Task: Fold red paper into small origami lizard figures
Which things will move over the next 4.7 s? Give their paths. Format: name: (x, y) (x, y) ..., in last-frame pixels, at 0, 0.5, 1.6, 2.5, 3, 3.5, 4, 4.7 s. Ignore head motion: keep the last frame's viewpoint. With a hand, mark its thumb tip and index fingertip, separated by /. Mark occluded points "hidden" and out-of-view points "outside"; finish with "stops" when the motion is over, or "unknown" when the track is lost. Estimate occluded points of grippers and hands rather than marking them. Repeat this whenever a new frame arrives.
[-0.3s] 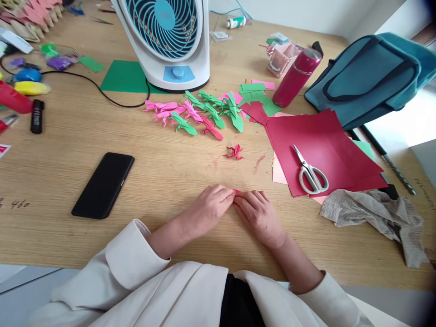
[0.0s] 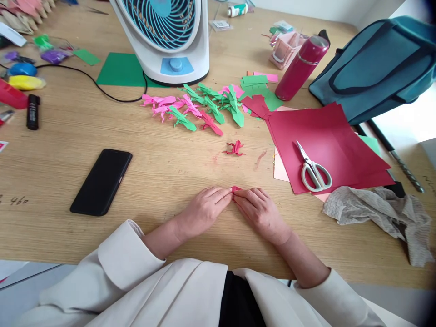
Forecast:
left hand: (226, 203)/(235, 197) (224, 206)/(234, 200) (228, 194)/(228, 199) (223, 194)/(224, 197) (222, 192)/(223, 196) (221, 192)/(222, 196) (218, 191)/(218, 194) (224, 213)/(235, 196)
right hand: (239, 204)/(231, 201) (240, 204)/(233, 203) (239, 199)/(235, 201) (236, 196)/(235, 200) stops

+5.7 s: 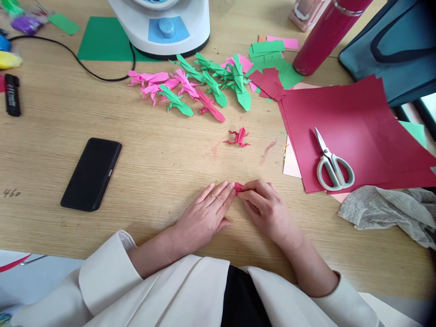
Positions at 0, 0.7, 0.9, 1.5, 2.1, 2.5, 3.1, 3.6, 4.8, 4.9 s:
small folded red paper: (238, 188) (241, 189) (241, 189) (241, 189) (241, 189) (241, 190) (241, 193) (237, 192) (231, 201) (231, 200)
right hand: (245, 199)/(237, 198) (254, 210)/(241, 199) (253, 210)/(239, 197) (253, 211)/(239, 198) (255, 213)/(240, 200) (259, 215)/(242, 202) (255, 205)/(239, 195) (249, 208)/(235, 198) (246, 210)/(230, 199) (244, 208)/(230, 195)

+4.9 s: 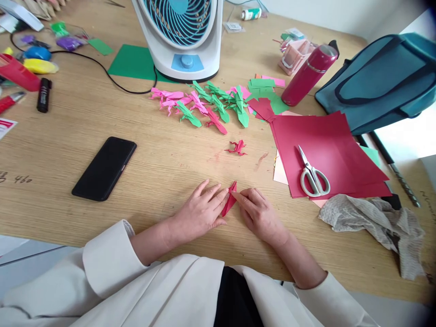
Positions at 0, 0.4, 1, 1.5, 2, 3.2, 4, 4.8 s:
left hand: (226, 219)/(230, 198) (226, 217)/(229, 199) (227, 203)/(229, 197) (223, 200)/(229, 194) (221, 206)/(227, 198) (211, 207)/(216, 205) (229, 202)/(229, 203) (227, 199)/(228, 202)
right hand: (241, 206)/(229, 194) (237, 199)/(229, 187) (243, 200)/(233, 190) (235, 202)/(229, 199) (234, 204)/(230, 204) (230, 203)/(228, 205) (231, 200)/(229, 202) (234, 200)/(233, 201)

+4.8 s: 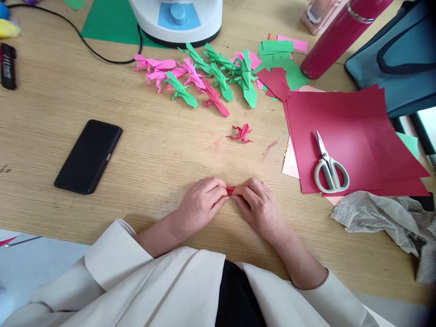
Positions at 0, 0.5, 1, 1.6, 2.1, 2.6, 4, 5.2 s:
right hand: (235, 196)/(233, 197) (235, 194)/(232, 196) (244, 196)/(239, 194) (239, 193)/(238, 197) (246, 193)/(246, 198) (247, 207)/(233, 197) (246, 202)/(233, 191) (241, 204)/(228, 196)

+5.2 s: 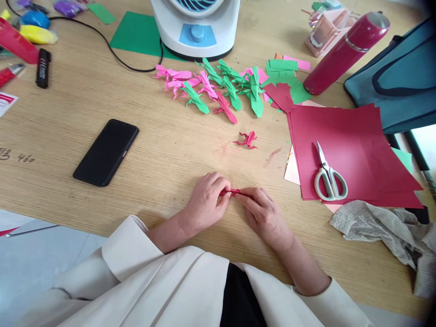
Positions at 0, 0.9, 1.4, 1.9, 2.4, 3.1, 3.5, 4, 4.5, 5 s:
left hand: (226, 192)/(228, 195) (226, 192)/(226, 197) (223, 195)/(224, 198) (221, 208)/(233, 196) (219, 213)/(232, 198) (219, 216)/(231, 198) (217, 218)/(231, 200) (217, 215)/(231, 201) (219, 214)/(231, 202) (223, 215)/(231, 199)
right hand: (245, 205)/(233, 196) (245, 204)/(232, 197) (245, 206)/(232, 198) (244, 206)/(232, 199) (243, 208)/(232, 199) (246, 209)/(231, 196) (242, 209)/(229, 197) (251, 208)/(241, 194) (242, 212)/(233, 197) (239, 216)/(235, 193)

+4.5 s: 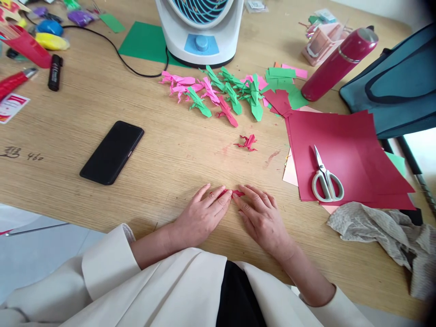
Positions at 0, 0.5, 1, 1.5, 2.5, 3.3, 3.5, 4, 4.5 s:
small folded red paper: (232, 193) (232, 195) (221, 194) (223, 193) (223, 193) (233, 192) (243, 187) (238, 175) (237, 176)
left hand: (220, 214)/(231, 202) (223, 214)/(232, 199) (204, 201)/(216, 190) (213, 211)/(225, 201) (217, 210)/(226, 200) (231, 195)/(235, 189) (243, 191)/(240, 187) (244, 180)/(240, 177) (246, 178)/(238, 177)
right hand: (242, 212)/(233, 196) (239, 215)/(236, 193) (237, 214)/(227, 194) (244, 214)/(228, 196) (241, 212)/(228, 196) (257, 199)/(255, 189) (250, 196)/(245, 192) (241, 179)/(244, 186) (242, 176)/(241, 182)

